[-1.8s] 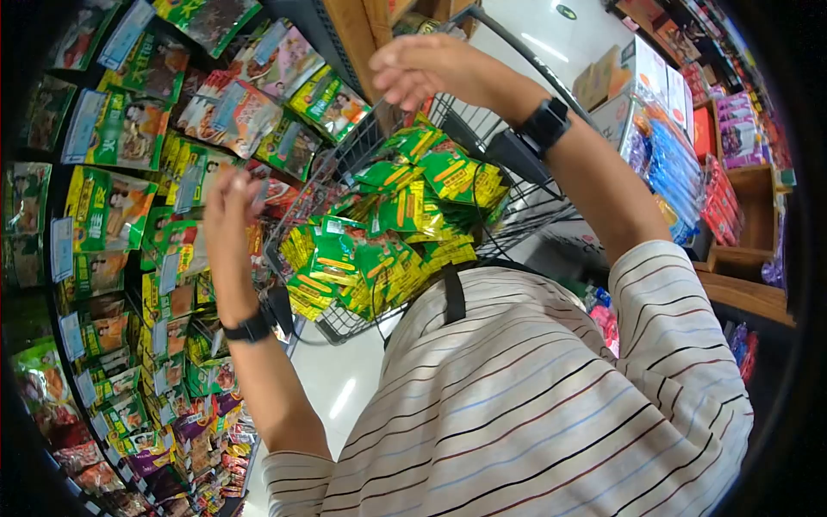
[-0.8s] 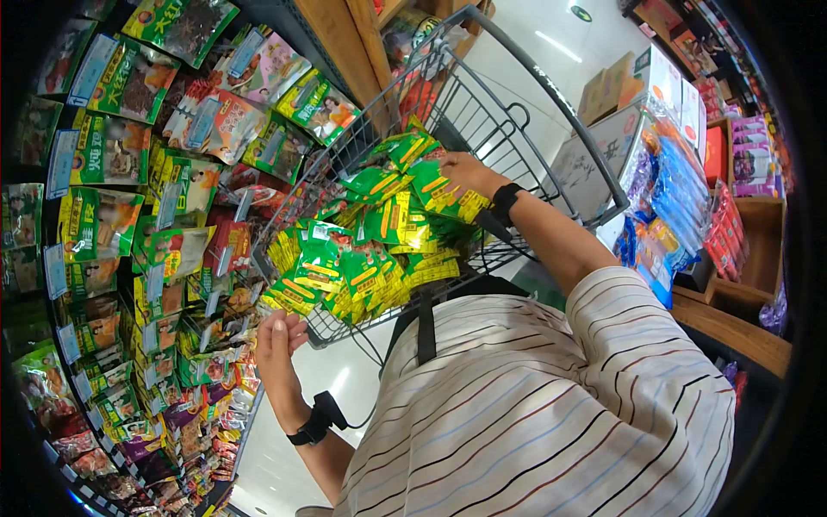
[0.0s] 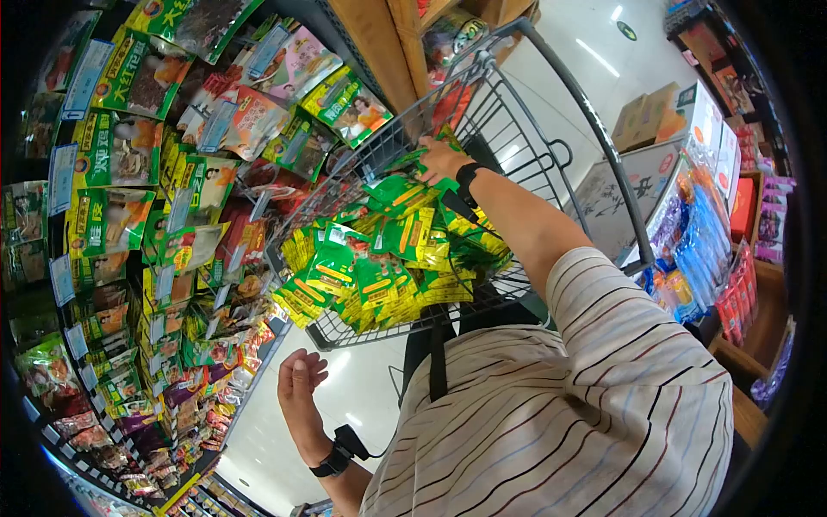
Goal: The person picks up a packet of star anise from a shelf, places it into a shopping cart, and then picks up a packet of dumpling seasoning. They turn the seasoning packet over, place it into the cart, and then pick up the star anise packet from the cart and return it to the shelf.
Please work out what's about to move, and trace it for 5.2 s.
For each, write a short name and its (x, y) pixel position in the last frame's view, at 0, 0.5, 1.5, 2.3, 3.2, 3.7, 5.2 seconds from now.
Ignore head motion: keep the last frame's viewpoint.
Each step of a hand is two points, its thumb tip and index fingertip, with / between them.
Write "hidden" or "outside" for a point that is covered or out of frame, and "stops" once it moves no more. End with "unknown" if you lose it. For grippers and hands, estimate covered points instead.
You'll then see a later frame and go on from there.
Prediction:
green and yellow star anise packet: (433, 155) (422, 163) (280, 340) (226, 325) (238, 332) (220, 286) (168, 57)
left hand: (296, 361)/(305, 353) (309, 360)/(318, 351) (286, 317)/(296, 295) (249, 319)/(260, 297) (238, 312)/(251, 292) (237, 276)/(247, 245) (170, 74)/(183, 62)
right hand: (422, 160)/(421, 141) (410, 145)/(410, 144) (233, 254)/(249, 244) (254, 263)/(272, 264) (268, 260)/(289, 265) (260, 220)/(278, 223) unknown

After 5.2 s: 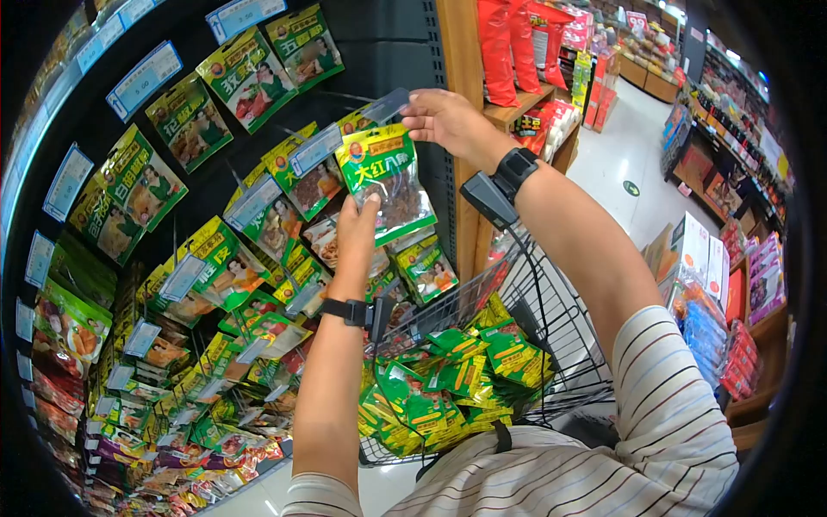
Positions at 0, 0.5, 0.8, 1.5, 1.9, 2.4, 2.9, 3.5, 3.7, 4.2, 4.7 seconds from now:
green and yellow star anise packet: (386, 184) (389, 153) (390, 151) (372, 154) stops
left hand: (375, 194)/(377, 190) (380, 165)/(379, 163) (382, 167)/(379, 166) (366, 176)/(360, 176) (375, 246)/(374, 238) (353, 432)/(362, 434) (297, 482)/(298, 476) (407, 429)/(404, 424) (414, 432)/(412, 426) (413, 431)/(416, 433) (421, 428)/(420, 429)
right hand: (414, 98)/(411, 100) (415, 90)/(411, 89) (417, 94)/(411, 93) (444, 154)/(432, 155) (483, 300)/(473, 300) (487, 380)/(488, 384) (445, 398)/(446, 401) (460, 396)/(461, 398) (466, 395)/(468, 397) (460, 395)/(461, 398) (470, 399)/(470, 400)

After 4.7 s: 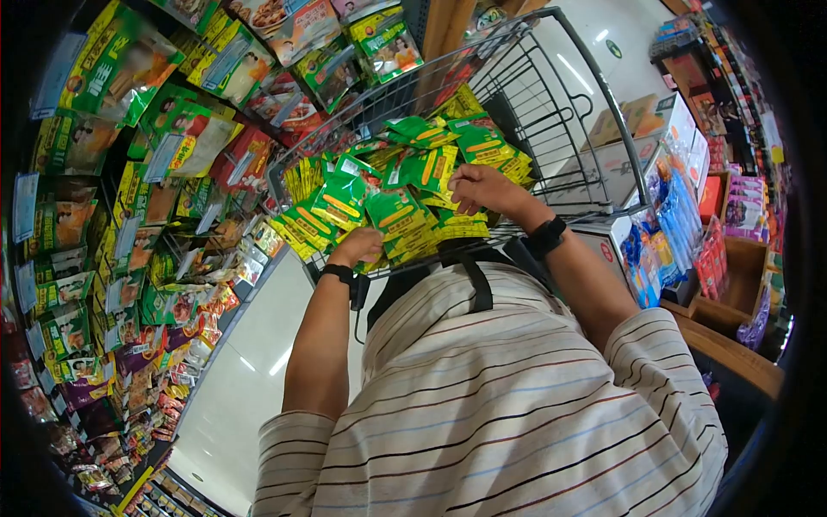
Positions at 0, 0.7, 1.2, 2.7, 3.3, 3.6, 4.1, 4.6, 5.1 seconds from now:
green and yellow Sichuan peppercorn packet: hidden (403, 221) (365, 174) (337, 147) (287, 163) (273, 165) (266, 155) (275, 145) (274, 135)
left hand: (385, 233)/(383, 236) (360, 213)/(373, 212) (261, 175)/(271, 159) (300, 206)/(283, 173) (292, 189)/(312, 155) (265, 199)/(302, 162) (260, 185)/(309, 144) (264, 181)/(304, 148) (255, 152)/(292, 122)
right hand: (455, 186)/(453, 189) (422, 235)/(390, 204) (391, 164)/(381, 169) (382, 142)/(363, 145) (366, 188)/(322, 162) (366, 205)/(324, 185) (369, 190)/(333, 184) (380, 169)/(347, 172) (363, 144)/(332, 143)

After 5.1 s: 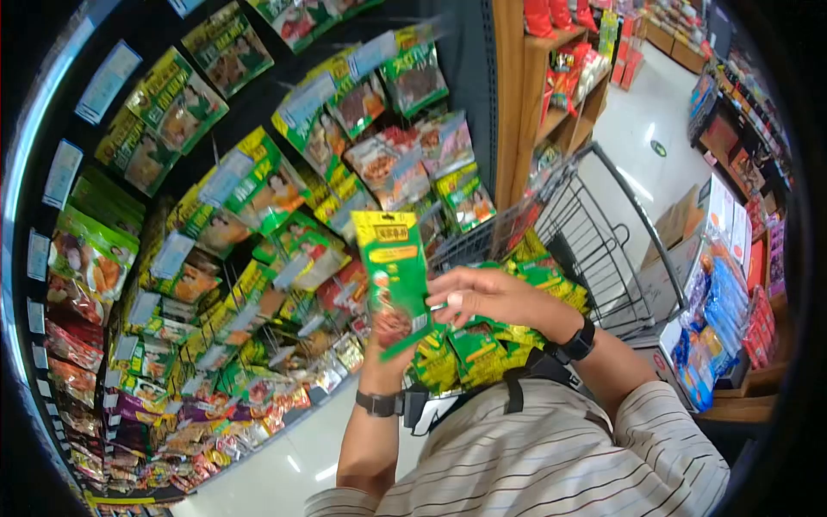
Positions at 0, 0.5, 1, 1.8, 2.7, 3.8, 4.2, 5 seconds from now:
green and yellow Sichuan peppercorn packet: (393, 280) (414, 224) (376, 158) (377, 103) (371, 109) hidden hidden hidden
left hand: (380, 290)/(404, 273) (382, 233)/(389, 222) (356, 170)/(363, 178) (362, 111)/(362, 117) (354, 108)/(353, 111) (364, 346)/(367, 346) (367, 361)/(365, 359) (388, 309)/(381, 303)
right hand: (451, 296)/(432, 291) (451, 199)/(442, 211) (413, 62)/(407, 67) (414, 26)/(397, 37) (413, 35)/(400, 45) (513, 262)/(504, 267) (492, 306)/(485, 313) (514, 297)/(508, 304)

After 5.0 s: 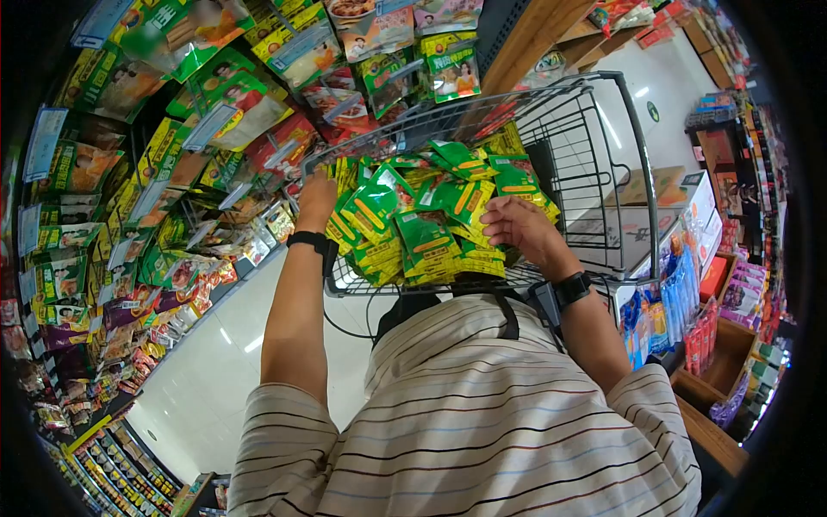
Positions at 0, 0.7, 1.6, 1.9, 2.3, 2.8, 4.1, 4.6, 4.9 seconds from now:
green and yellow dumpling seasoning packet: hidden hidden hidden hidden (339, 179) (343, 171) (396, 191) (386, 192) (366, 185)
left hand: (331, 179)/(323, 170) (354, 186)/(352, 184) (357, 191)/(356, 194) (350, 190)/(348, 196) (338, 190)/(340, 195) (339, 190)/(341, 183) (357, 225)/(364, 209) (350, 234)/(356, 220) (331, 231)/(338, 206)
right hand: (502, 202)/(491, 207) (518, 200)/(506, 206) (522, 200)/(512, 206) (519, 201)/(508, 206) (509, 199)/(499, 206) (498, 198)/(489, 203) (448, 176)/(418, 162) (448, 167)/(417, 171) (425, 181)/(396, 166)

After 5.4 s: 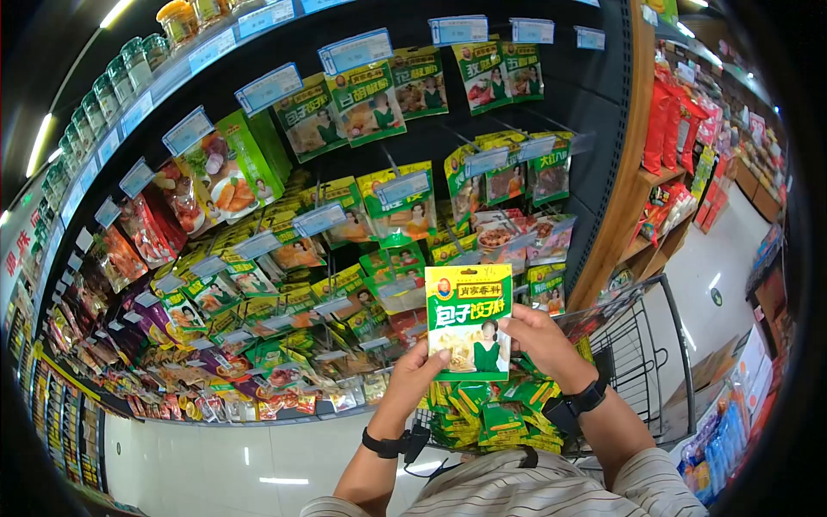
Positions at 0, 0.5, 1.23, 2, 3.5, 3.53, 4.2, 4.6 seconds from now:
green and yellow dumpling seasoning packet: (469, 322) (414, 273) (389, 250) (420, 243) (356, 304) (355, 304) (356, 302) (354, 298)
left hand: (447, 352)/(451, 337) (393, 310)/(399, 300) (364, 290)/(371, 283) (402, 287)/(402, 267) (357, 326)/(396, 299) (358, 327)/(396, 300) (364, 324)/(402, 297) (363, 323)/(402, 291)
right hand: (502, 320)/(486, 314) (464, 295)/(457, 301) (433, 271)/(421, 274) (468, 269)/(451, 268) (396, 400)/(380, 372) (396, 401)/(379, 373) (405, 400)/(389, 379) (405, 398)/(391, 378)

